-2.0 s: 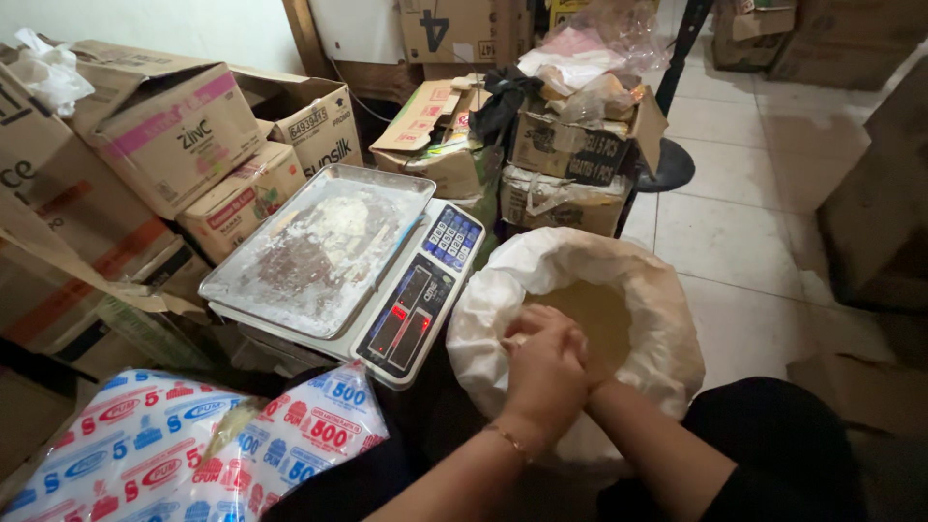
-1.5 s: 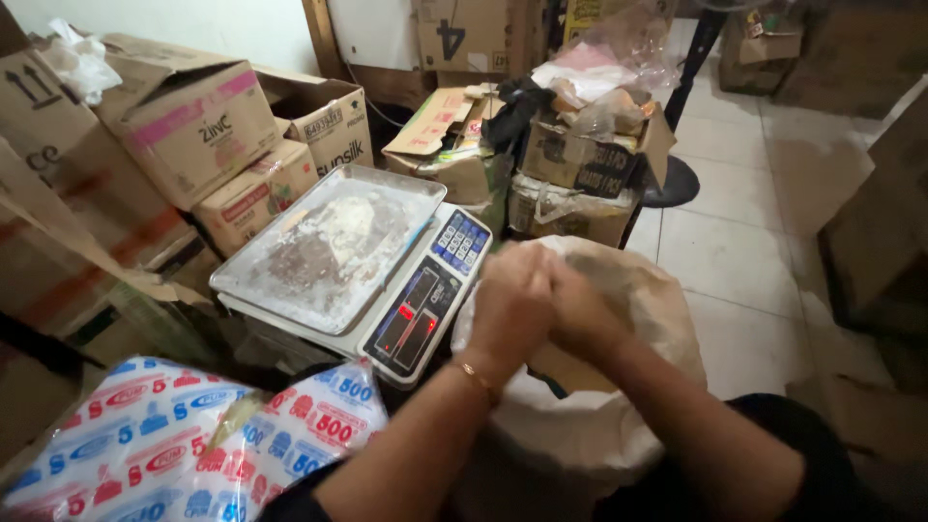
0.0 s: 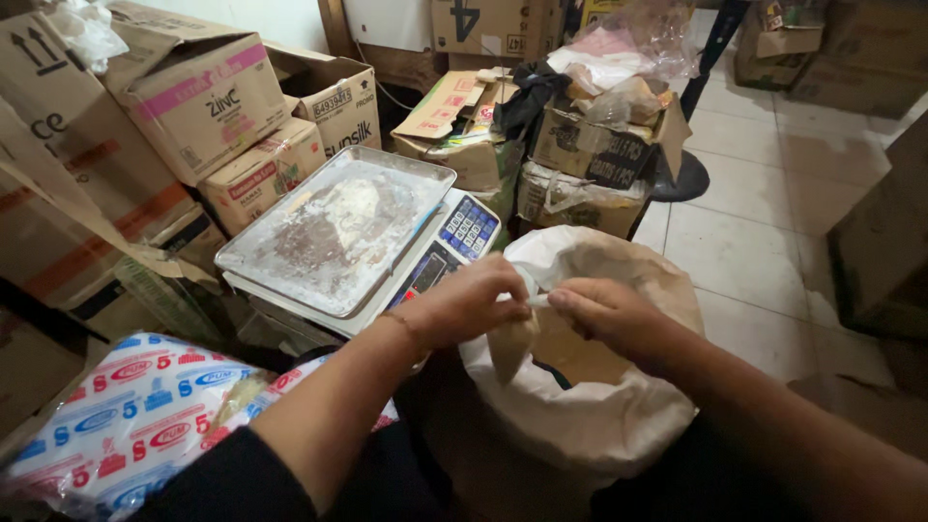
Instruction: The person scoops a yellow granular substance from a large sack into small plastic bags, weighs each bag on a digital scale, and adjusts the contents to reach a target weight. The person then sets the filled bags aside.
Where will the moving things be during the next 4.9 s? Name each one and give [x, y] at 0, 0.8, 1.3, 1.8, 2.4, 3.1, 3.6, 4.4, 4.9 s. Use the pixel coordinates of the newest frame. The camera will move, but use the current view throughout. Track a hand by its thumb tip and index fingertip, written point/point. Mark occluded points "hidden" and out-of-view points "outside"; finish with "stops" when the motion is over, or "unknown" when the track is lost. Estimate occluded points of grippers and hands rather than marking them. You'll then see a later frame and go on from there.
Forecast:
small knotted plastic bag of yellow granules: [509, 342] [565, 327] [523, 340] [504, 354] [518, 362] [520, 380] [527, 374] [476, 282] [332, 250]
left hand: [522, 312]/[519, 307] [551, 250]/[550, 252] [512, 289]/[515, 290] [501, 303]/[502, 300] [515, 316]/[501, 300] [520, 337]/[508, 328] [523, 331]/[512, 324] [465, 230]/[455, 220] [309, 194]/[301, 184]
right hand: [556, 300]/[562, 325] [560, 257]/[536, 256] [528, 288]/[534, 288] [507, 311]/[516, 293] [527, 319]/[521, 310] [527, 343]/[526, 339] [534, 340]/[537, 337] [477, 240]/[482, 237] [312, 205]/[321, 201]

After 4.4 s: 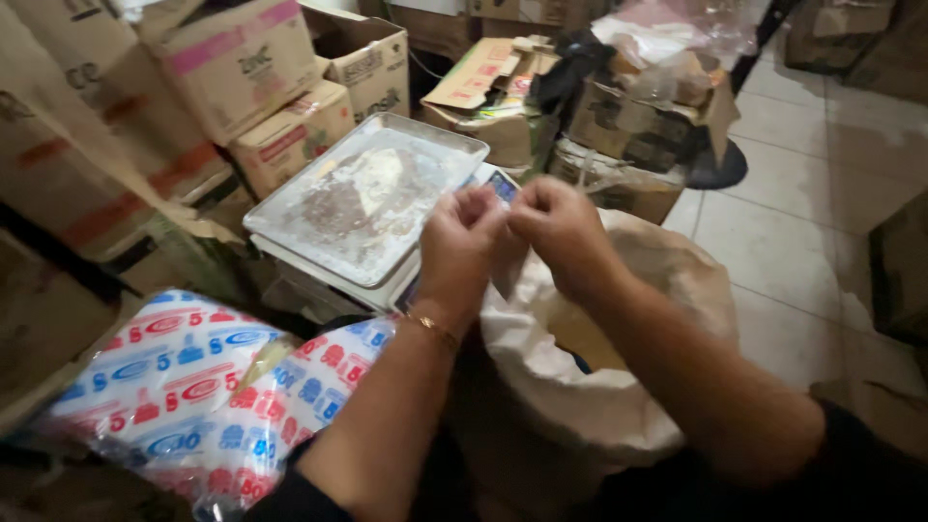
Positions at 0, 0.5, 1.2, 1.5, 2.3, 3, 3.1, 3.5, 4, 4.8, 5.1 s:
small knotted plastic bag of yellow granules: [508, 261] [361, 219] [367, 219] [370, 224] [381, 217] [378, 197] [379, 200] [396, 201] [514, 227] [765, 265] [731, 324]
left hand: [500, 207]/[490, 195] [341, 159]/[333, 148] [349, 179]/[349, 172] [363, 176]/[356, 177] [363, 177]/[365, 181] [363, 165]/[370, 174] [361, 163]/[372, 173] [363, 148]/[384, 161] [472, 165]/[486, 166] [532, 319]/[538, 314] [527, 320]/[533, 317]
right hand: [512, 217]/[517, 215] [344, 171]/[354, 167] [359, 168]/[367, 164] [354, 158]/[365, 161] [362, 164]/[366, 177] [358, 134]/[365, 153] [355, 132]/[368, 149] [387, 109]/[393, 132] [567, 224]/[516, 234] [793, 263]/[776, 264] [752, 317]/[743, 318]

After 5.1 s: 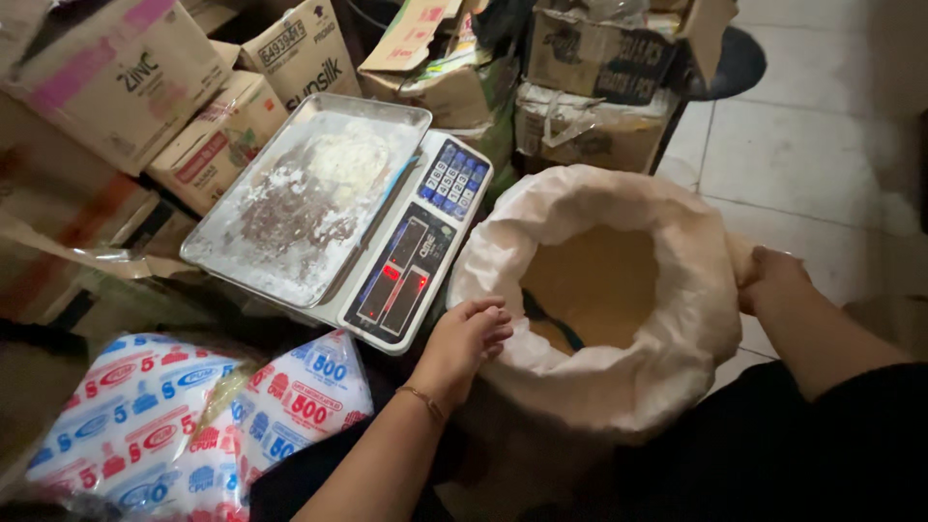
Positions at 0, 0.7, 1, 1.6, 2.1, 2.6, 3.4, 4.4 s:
small open clear plastic bag: hidden hidden hidden hidden [331, 357] [348, 302] [395, 283] [415, 311]
red and blue printed pack of plastic bags marked 500: [297, 406] [297, 406] [297, 406] [305, 409] [326, 400] [270, 435] stops
left hand: [493, 311]/[504, 303] [482, 307]/[495, 295] [330, 254]/[346, 234] [212, 287]/[223, 262] [215, 286]/[230, 264] [356, 299]/[375, 274] [358, 253]/[377, 259] [407, 259]/[389, 269]
right hand: [764, 251]/[754, 252] [738, 148]/[739, 136] [437, 296]/[429, 295] [318, 385]/[341, 362] [334, 366]/[349, 357] [361, 237]/[380, 236] [410, 220]/[424, 213] [451, 288]/[412, 280]

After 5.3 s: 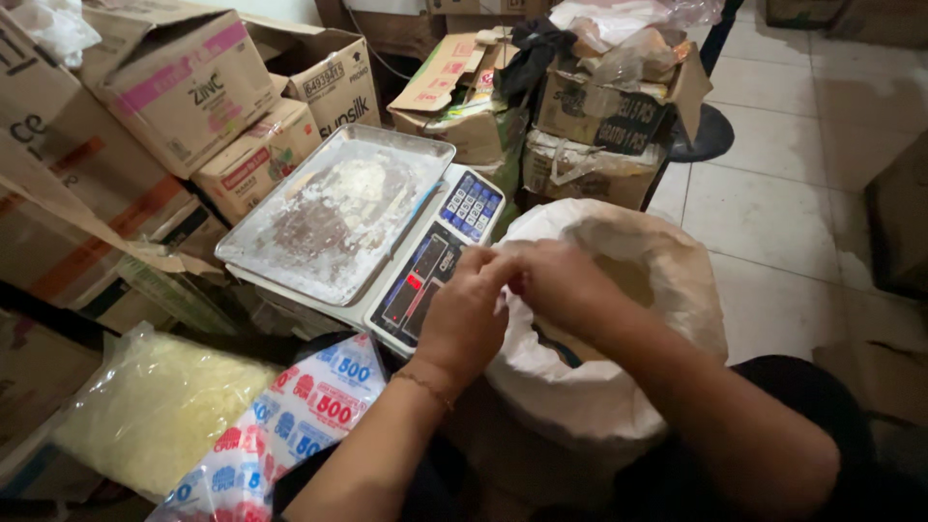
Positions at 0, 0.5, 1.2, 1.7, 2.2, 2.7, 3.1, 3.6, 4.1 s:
small open clear plastic bag: [508, 297] [480, 283] [482, 296] [477, 283] [472, 282] [472, 278] [481, 275] [510, 269] [556, 285]
clear plastic scoop cup: hidden hidden hidden hidden hidden hidden hidden [585, 296] [641, 259]
left hand: [495, 297]/[510, 276] [449, 269]/[469, 249] [459, 286]/[477, 259] [457, 270]/[473, 246] [450, 277]/[468, 255] [453, 271]/[472, 248] [459, 268]/[478, 245] [481, 257]/[505, 242] [548, 270]/[556, 259]
right hand: [512, 278]/[504, 275] [577, 265]/[573, 271] [549, 328]/[548, 324] [563, 328]/[563, 323] [567, 313]/[568, 309] [566, 321]/[567, 319] [554, 311]/[550, 313] [607, 320]/[609, 289] [680, 290]/[685, 255]

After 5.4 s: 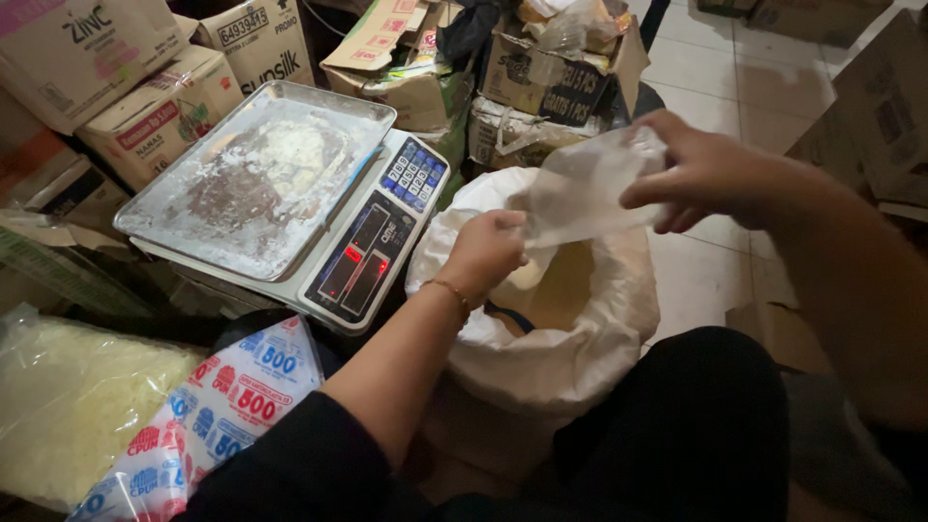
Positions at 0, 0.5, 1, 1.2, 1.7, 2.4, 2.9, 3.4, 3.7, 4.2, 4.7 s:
small open clear plastic bag: [528, 264] [514, 266] [505, 209] [388, 162] [230, 187] [274, 194] stops
clear plastic scoop cup: [594, 188] [543, 226] hidden hidden hidden hidden hidden hidden hidden hidden hidden
blue plastic spoon: [512, 316] [512, 316] [512, 316] [512, 316] [512, 316] [512, 316] [512, 316] [500, 305] [494, 290] [491, 302] [529, 265]
left hand: [516, 241]/[526, 218] [509, 237]/[523, 223] [424, 196]/[428, 192] [343, 179]/[394, 190] [222, 186]/[200, 162] [249, 214]/[224, 178] [489, 320]/[501, 300] [484, 327]/[493, 301] [482, 325]/[493, 300] [482, 325]/[491, 302] [477, 314]/[483, 288]
right hand: [615, 204]/[630, 140] [541, 262]/[538, 211] [486, 141]/[508, 170] [372, 60]/[394, 93] [258, 123]/[256, 145] [354, 143]/[355, 176] [524, 296]/[525, 298] [502, 327]/[511, 324] [483, 305]/[495, 313] [500, 313]/[501, 317] [570, 290]/[564, 300]

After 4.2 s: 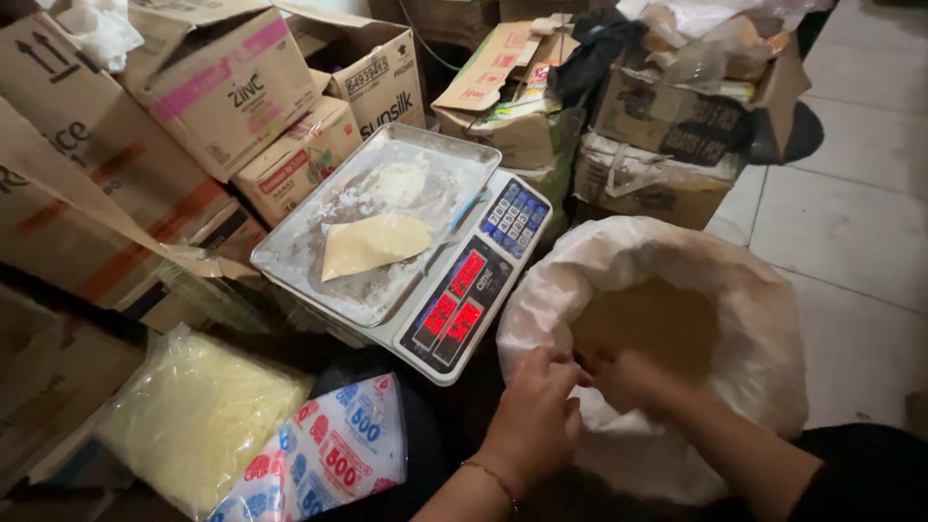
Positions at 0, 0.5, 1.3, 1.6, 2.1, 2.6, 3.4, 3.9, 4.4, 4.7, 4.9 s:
blue plastic spoon: [583, 361] [630, 337] [488, 249] [441, 244] [400, 232] [610, 287] [586, 384] [635, 358] [594, 283] [496, 250] [476, 242]
left hand: [573, 406]/[585, 382] [568, 395]/[577, 367] [396, 305]/[395, 278] [357, 305]/[346, 281] [365, 302]/[357, 281] [374, 306]/[378, 282] [403, 316]/[409, 292] [429, 319]/[434, 293] [434, 327]/[437, 296] [381, 331]/[365, 293] [373, 334]/[357, 297]
right hand: [592, 372]/[593, 376] [678, 361]/[669, 371] [562, 237]/[555, 253] [515, 216]/[520, 228] [480, 200]/[490, 196] [689, 275]/[687, 294] [604, 389]/[611, 384] [698, 358]/[692, 374] [668, 280]/[656, 296] [576, 239]/[562, 246] [559, 228]/[547, 236]

